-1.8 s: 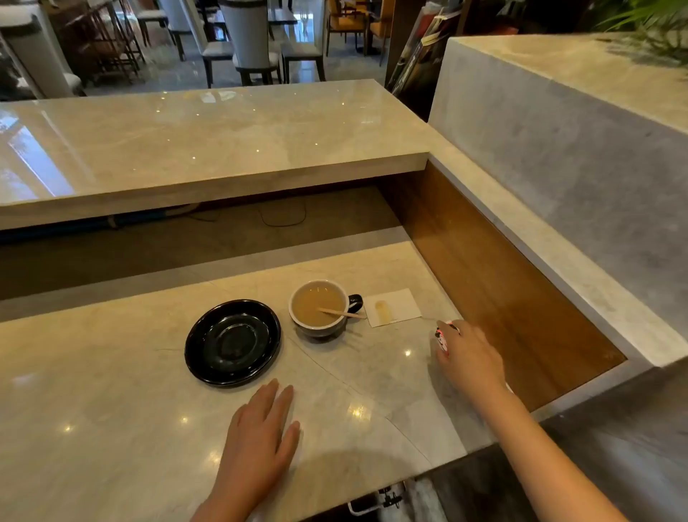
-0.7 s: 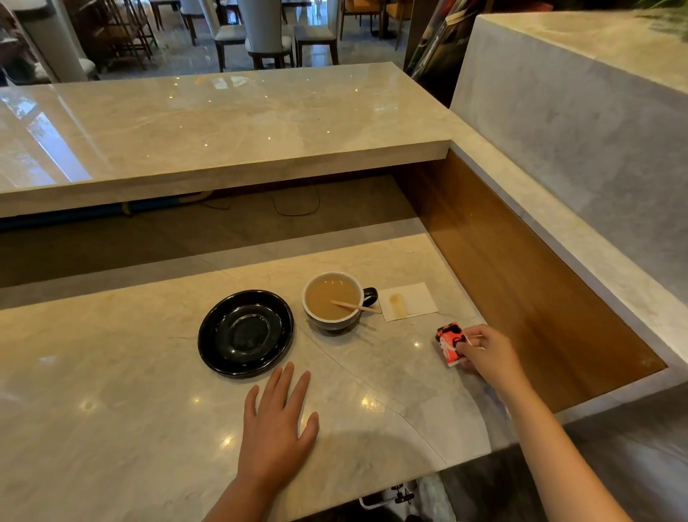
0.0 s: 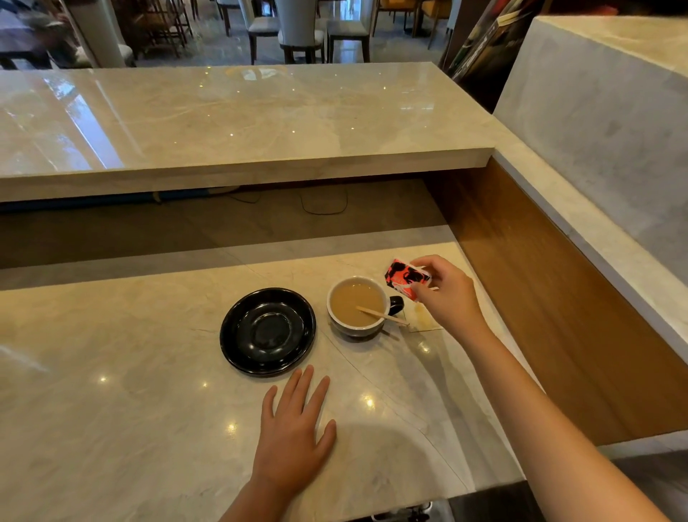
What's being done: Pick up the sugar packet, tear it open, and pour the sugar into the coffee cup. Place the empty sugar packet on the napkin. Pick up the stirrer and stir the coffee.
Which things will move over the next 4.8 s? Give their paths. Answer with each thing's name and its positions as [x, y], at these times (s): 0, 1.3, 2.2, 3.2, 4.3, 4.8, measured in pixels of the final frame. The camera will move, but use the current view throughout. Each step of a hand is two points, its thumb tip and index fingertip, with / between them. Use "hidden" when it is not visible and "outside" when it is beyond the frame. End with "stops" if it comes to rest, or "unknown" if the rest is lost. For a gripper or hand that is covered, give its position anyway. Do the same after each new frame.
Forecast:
red and black sugar packet: [407, 278] [381, 283] [483, 311] [484, 356] stops
wooden stirrer: [383, 315] [383, 315] [383, 315] [383, 315] [368, 287] [377, 312]
right hand: [412, 285]/[410, 266] [393, 281]/[385, 269] [483, 322]/[489, 315] [476, 376]/[472, 356] [384, 280]/[377, 278] [394, 302]/[386, 302]

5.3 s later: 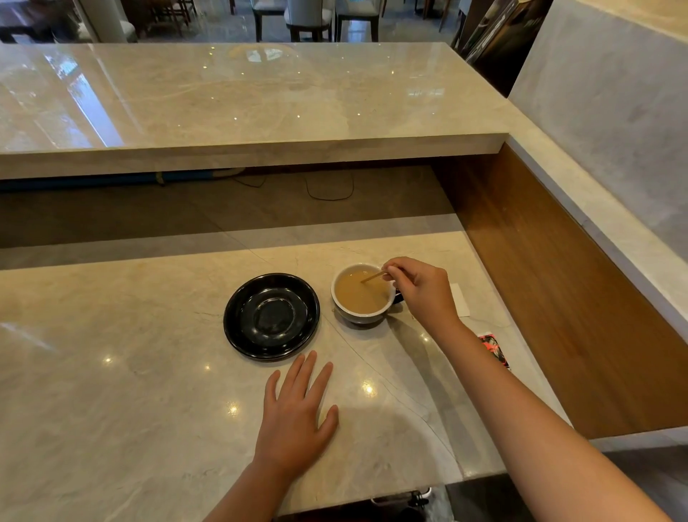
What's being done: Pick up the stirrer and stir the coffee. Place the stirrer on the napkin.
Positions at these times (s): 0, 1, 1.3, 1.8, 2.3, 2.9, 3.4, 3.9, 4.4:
wooden stirrer: [375, 276] [372, 276] [394, 285] [361, 290] [389, 278] [358, 293] [394, 289] [422, 291] [453, 295]
right hand: [393, 268]/[386, 269] [388, 269]/[382, 269] [407, 276]/[402, 276] [375, 281]/[368, 278] [403, 270]/[397, 269] [370, 287]/[363, 284] [409, 282]/[403, 285] [463, 279]/[452, 281] [474, 301]/[467, 297]

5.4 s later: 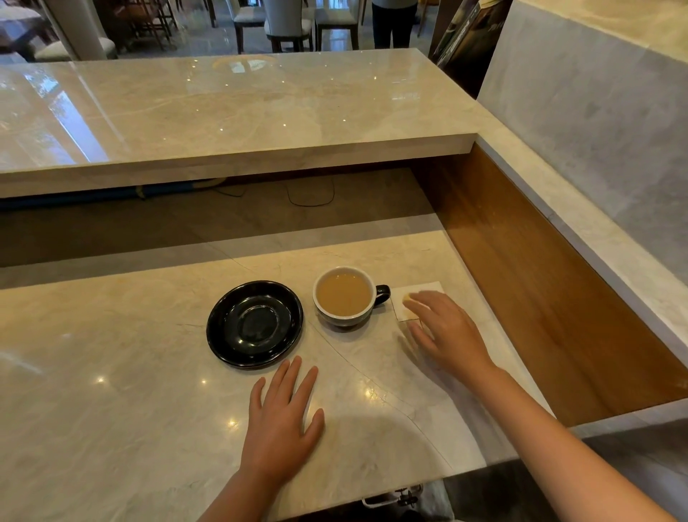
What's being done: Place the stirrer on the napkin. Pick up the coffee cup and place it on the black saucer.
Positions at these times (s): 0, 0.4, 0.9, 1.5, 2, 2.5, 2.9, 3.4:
black coffee cup with white rim: [345, 297] [345, 297] [344, 297] [344, 298] [327, 287] [258, 300] [244, 309] [252, 309]
right hand: [406, 317]/[404, 300] [369, 287]/[371, 273] [371, 291]/[364, 282] [373, 294]/[361, 295] [355, 281]/[343, 285] [290, 289]/[279, 297] [272, 296]/[262, 298] [283, 300]/[270, 302]

